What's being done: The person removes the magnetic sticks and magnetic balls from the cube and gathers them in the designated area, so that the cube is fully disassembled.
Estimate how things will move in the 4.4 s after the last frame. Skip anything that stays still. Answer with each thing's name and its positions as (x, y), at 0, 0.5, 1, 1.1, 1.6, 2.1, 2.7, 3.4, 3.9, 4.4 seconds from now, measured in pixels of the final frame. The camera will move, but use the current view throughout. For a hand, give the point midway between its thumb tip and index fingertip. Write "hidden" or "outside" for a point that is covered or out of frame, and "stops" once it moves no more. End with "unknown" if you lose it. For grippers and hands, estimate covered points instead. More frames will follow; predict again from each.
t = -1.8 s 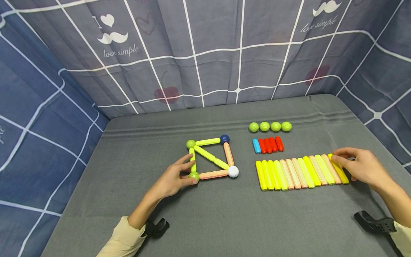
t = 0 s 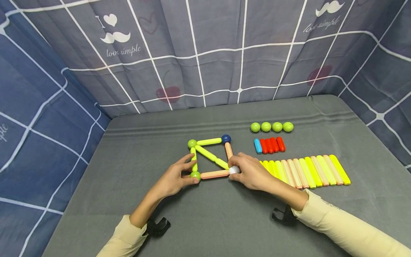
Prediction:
white magnetic ball: (234, 171) (234, 172) (235, 171) (237, 168) (249, 154) (295, 123) (299, 125) stops
right hand: (229, 176) (229, 176) (228, 175) (229, 175) (246, 153) (295, 120) (299, 123) (295, 119) (234, 149) (224, 149)

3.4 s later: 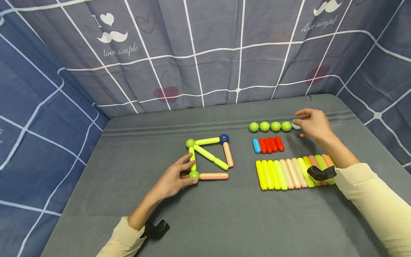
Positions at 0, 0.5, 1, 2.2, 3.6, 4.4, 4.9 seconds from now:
long peach magnetic stick: (228, 155) (228, 155) (227, 155) (243, 156) (344, 167) stops
right hand: (293, 118) (232, 149) (222, 149) (238, 149) (344, 157) (316, 156) (241, 174)

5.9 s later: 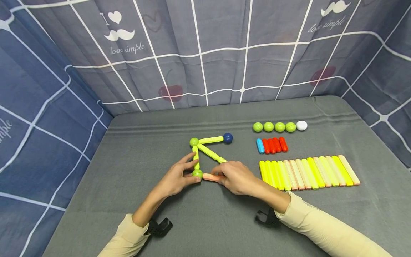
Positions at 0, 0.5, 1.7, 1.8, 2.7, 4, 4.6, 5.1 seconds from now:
long peach magnetic stick: (215, 179) (215, 181) (240, 180) (242, 180) (330, 168) (355, 169) stops
right hand: (214, 182) (213, 183) (233, 176) (236, 176) (325, 162) (360, 161) (312, 158) (245, 168)

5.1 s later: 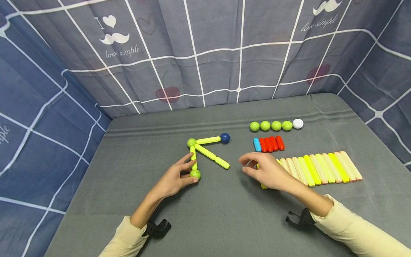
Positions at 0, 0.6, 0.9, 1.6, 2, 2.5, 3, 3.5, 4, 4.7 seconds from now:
short lime magnetic stick: (222, 163) (220, 163) (219, 162) (219, 162) (223, 162) (247, 148) (283, 137) (285, 143) stops
right hand: (241, 167) (217, 163) (216, 163) (217, 162) (219, 161) (244, 145) (280, 134) (283, 139) (273, 137) (206, 154)

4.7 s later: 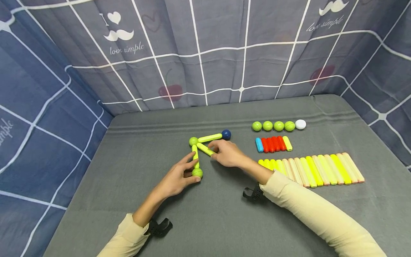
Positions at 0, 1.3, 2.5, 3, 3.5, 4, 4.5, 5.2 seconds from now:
long lime magnetic stick: (207, 150) (214, 160) (329, 155) (363, 163) (360, 166) stops
green magnetic ball: (198, 173) (198, 174) (198, 173) (199, 174) (205, 178) (211, 181) (227, 180) (238, 177)
long lime magnetic stick: (196, 157) (196, 157) (196, 157) (197, 157) (200, 161) (204, 164) (213, 167) (218, 177)
green magnetic ball: (193, 142) (193, 142) (193, 142) (193, 142) (195, 146) (197, 148) (200, 155) (200, 176)
long lime magnetic stick: (210, 138) (210, 138) (210, 138) (210, 138) (212, 140) (213, 142) (213, 143) (201, 158)
dark blue magnetic ball: (226, 134) (226, 134) (226, 134) (226, 134) (229, 136) (230, 136) (225, 134) (202, 143)
left hand: (198, 170) (197, 170) (197, 171) (198, 171) (204, 174) (198, 157) (203, 159) (202, 177)
right hand: (209, 153) (211, 157) (327, 145) (365, 157) (364, 162) (339, 155) (244, 179) (231, 181)

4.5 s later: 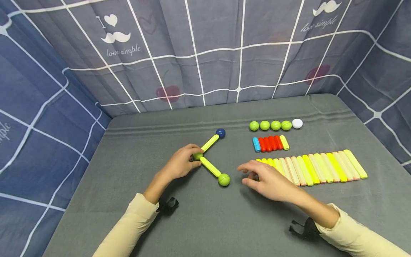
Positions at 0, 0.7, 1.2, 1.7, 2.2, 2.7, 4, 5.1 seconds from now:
green magnetic ball: (224, 180) (235, 176) (234, 174) (241, 128) stops
long lime magnetic stick: (211, 167) (216, 177) (216, 180) (216, 180) (216, 180) (216, 180) (221, 179) (254, 174)
green magnetic ball: (198, 155) (197, 176) (197, 176) (197, 175) (196, 176) (196, 176) (196, 175) (201, 175)
long lime magnetic stick: (210, 143) (198, 158) (197, 158) stops
dark blue magnetic ball: (221, 133) (199, 143) (197, 143) (197, 143) (196, 143) (196, 143) (196, 143) (190, 145)
left hand: (201, 159) (200, 176) (199, 176) (199, 176) (198, 176) (198, 176) (199, 175) (200, 170)
right hand: (241, 178) (229, 180) (229, 176) (238, 127) (241, 124) (235, 130) (217, 178) (249, 166)

